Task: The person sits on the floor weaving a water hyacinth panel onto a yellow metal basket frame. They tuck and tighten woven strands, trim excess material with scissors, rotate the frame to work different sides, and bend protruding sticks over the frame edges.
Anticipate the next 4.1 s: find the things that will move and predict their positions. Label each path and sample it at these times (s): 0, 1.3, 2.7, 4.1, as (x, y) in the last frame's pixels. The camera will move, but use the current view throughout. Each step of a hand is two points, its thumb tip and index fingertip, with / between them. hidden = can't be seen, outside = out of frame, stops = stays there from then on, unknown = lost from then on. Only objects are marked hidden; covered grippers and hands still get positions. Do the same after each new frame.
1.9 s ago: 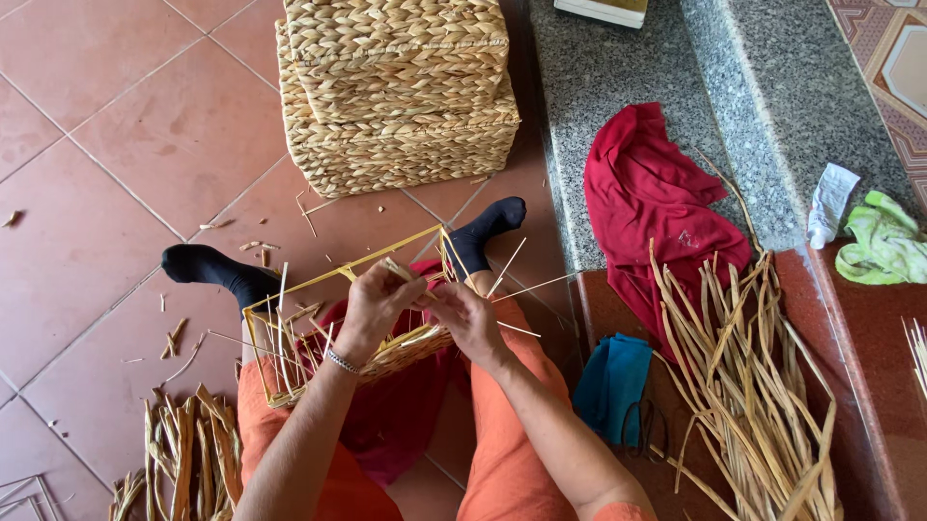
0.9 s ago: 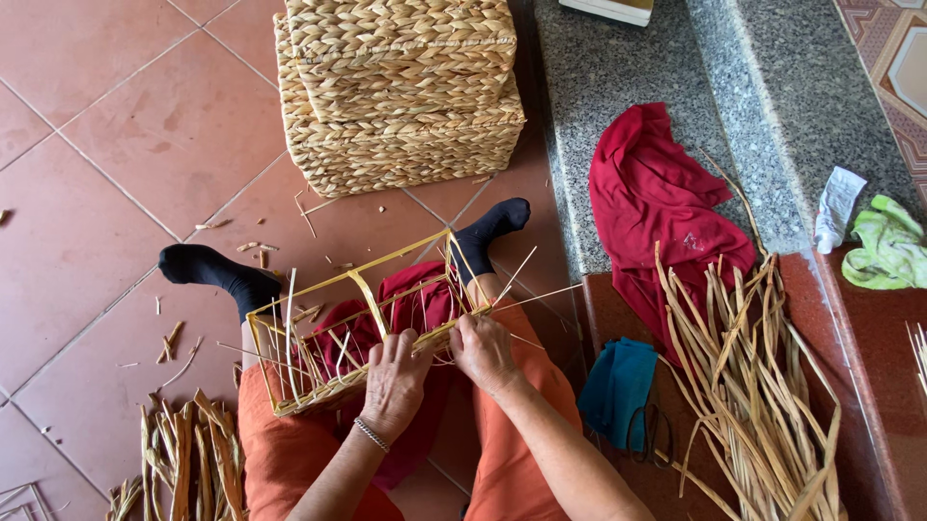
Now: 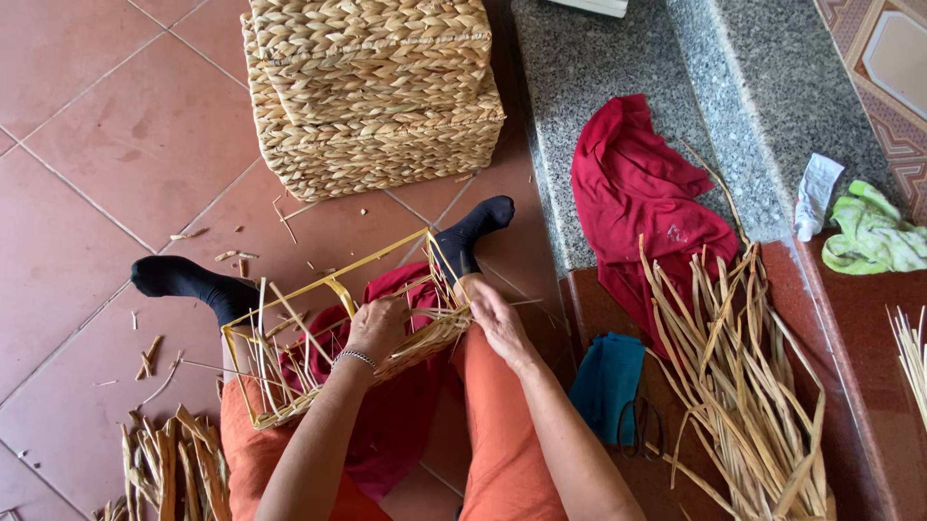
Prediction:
left hand: (407, 315)/(405, 316) (381, 274)/(378, 257) (451, 321)/(455, 314) (455, 304)/(447, 304)
right hand: (473, 301)/(476, 280) (440, 325)/(456, 299) (461, 319)/(459, 301) (470, 305)/(460, 299)

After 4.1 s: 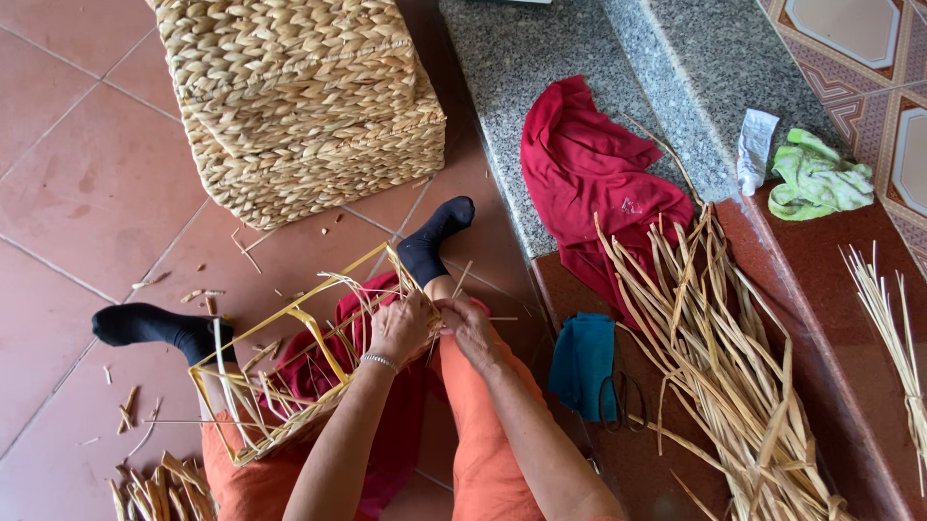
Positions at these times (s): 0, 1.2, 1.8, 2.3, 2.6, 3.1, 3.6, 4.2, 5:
yellow metal basket frame with woven panel: (310, 352) (314, 346) (317, 346) (318, 343) (323, 340) (326, 332) (321, 331) (317, 334) (338, 325)
left hand: (427, 305)/(419, 307) (355, 374)/(352, 358) (376, 357)/(377, 353) (372, 416)/(364, 392) (312, 454)/(309, 443) (294, 439)/(270, 420) (295, 375)/(278, 364) (293, 371)/(288, 369) (306, 427)/(309, 403)
right hand: (439, 305)/(428, 300) (426, 321)/(425, 316) (405, 331)/(403, 330) (440, 314)/(432, 303) (400, 351)/(394, 344) (363, 351)/(352, 331) (293, 373)/(280, 359) (307, 387)/(305, 378) (334, 387)/(336, 388)

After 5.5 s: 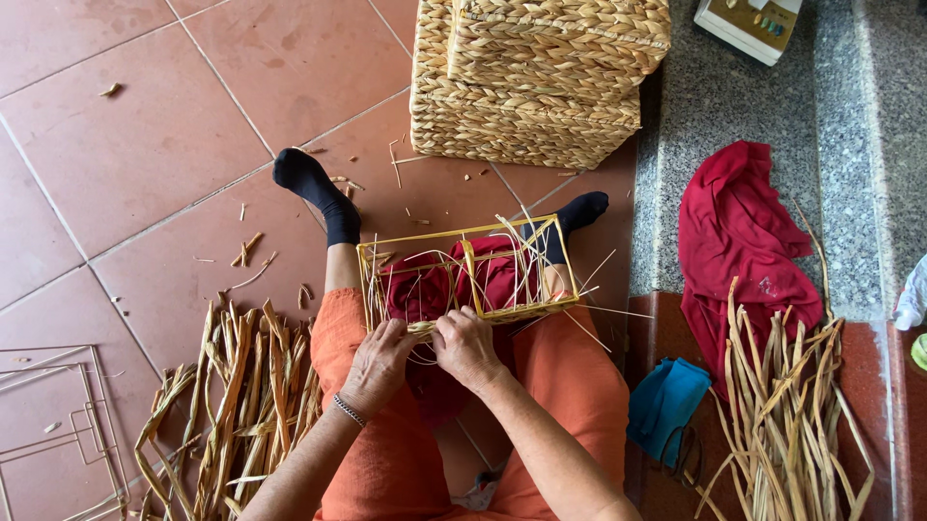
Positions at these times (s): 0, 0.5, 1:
left hand: (400, 348)/(416, 335) (424, 320)/(430, 306) (426, 320)/(423, 320)

